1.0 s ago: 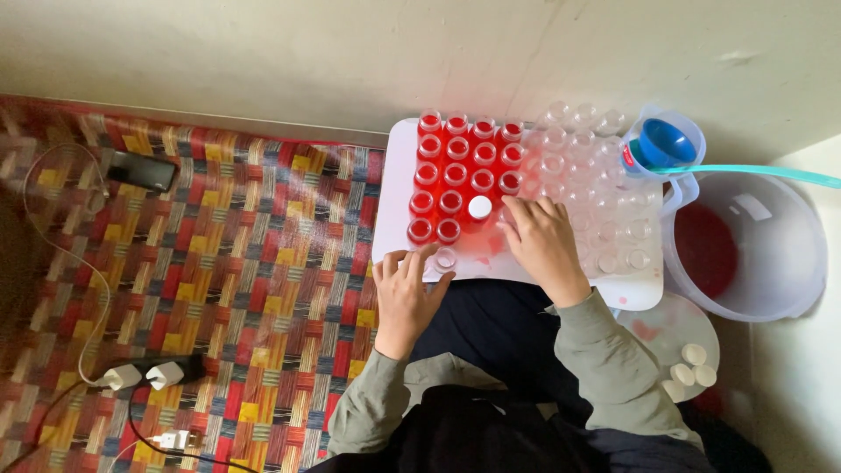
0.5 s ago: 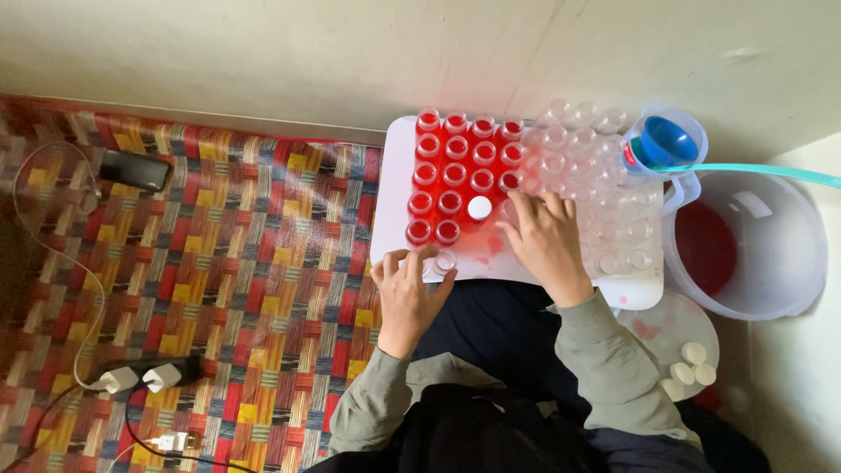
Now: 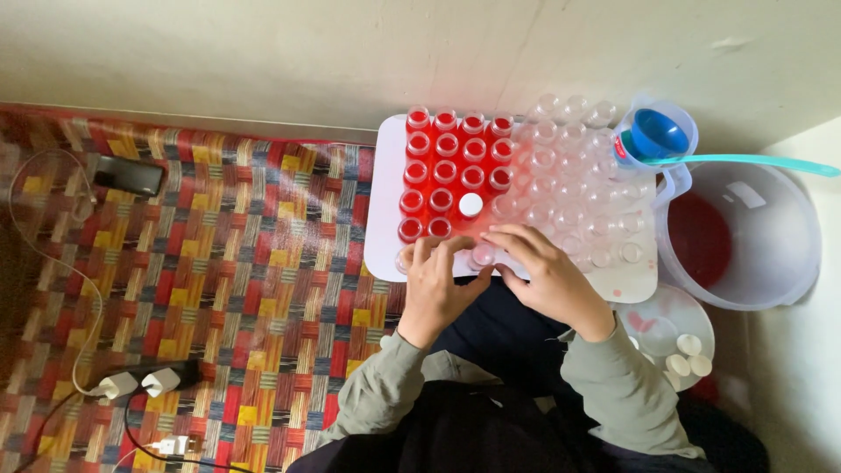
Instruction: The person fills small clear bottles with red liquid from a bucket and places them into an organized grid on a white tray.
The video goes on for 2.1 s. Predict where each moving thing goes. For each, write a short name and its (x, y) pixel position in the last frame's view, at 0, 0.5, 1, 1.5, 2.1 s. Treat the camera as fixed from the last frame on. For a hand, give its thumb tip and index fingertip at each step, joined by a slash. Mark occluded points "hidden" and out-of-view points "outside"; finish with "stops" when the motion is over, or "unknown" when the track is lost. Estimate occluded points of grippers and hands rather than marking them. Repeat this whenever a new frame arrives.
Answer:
small empty clear bottle: (481, 256) (503, 239) stops
small empty clear bottle: (406, 260) (406, 260) (406, 260) (406, 260) (424, 272)
left hand: (486, 266)/(468, 244) (509, 250)/(493, 217) (455, 244)/(450, 223) (427, 285)/(388, 250) (431, 280)/(408, 255)
right hand: (494, 266)/(482, 238) (508, 248)/(500, 230) (498, 246)/(500, 229) (506, 254)/(501, 226) (420, 284)/(415, 258)

